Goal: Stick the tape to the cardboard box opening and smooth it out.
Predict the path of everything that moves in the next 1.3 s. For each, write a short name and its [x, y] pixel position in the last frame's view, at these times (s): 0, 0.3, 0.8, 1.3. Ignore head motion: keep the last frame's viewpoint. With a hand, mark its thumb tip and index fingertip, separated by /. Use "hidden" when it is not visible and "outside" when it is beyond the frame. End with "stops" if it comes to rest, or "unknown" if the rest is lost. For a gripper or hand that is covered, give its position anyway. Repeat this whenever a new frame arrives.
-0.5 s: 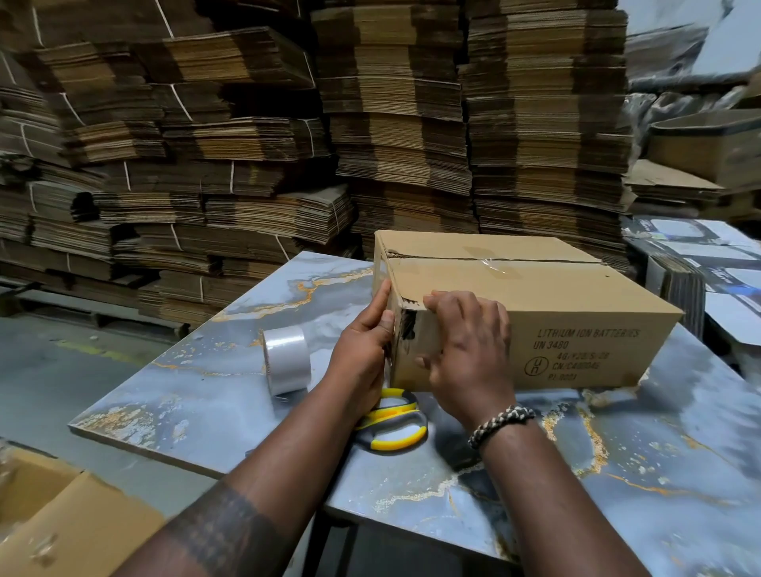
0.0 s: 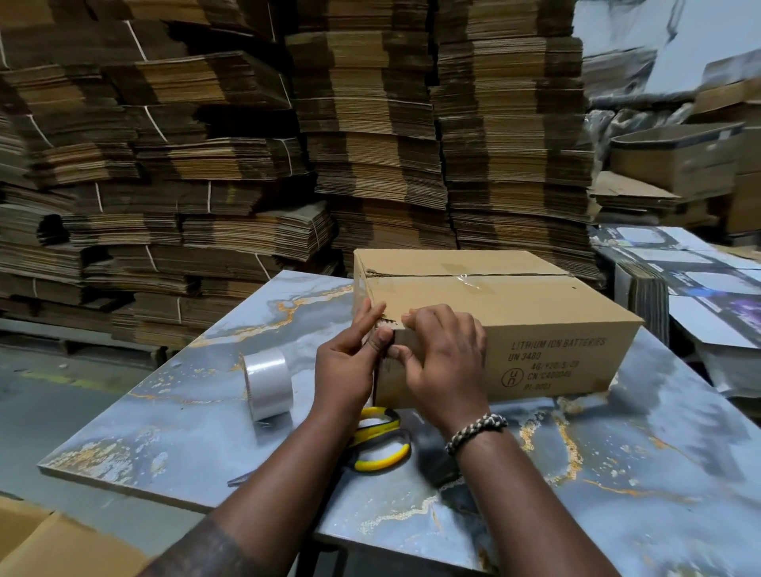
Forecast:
right hand: [398, 347]/[405, 328] [407, 355]/[405, 327] [404, 321]/[407, 328] [389, 352]/[408, 330]

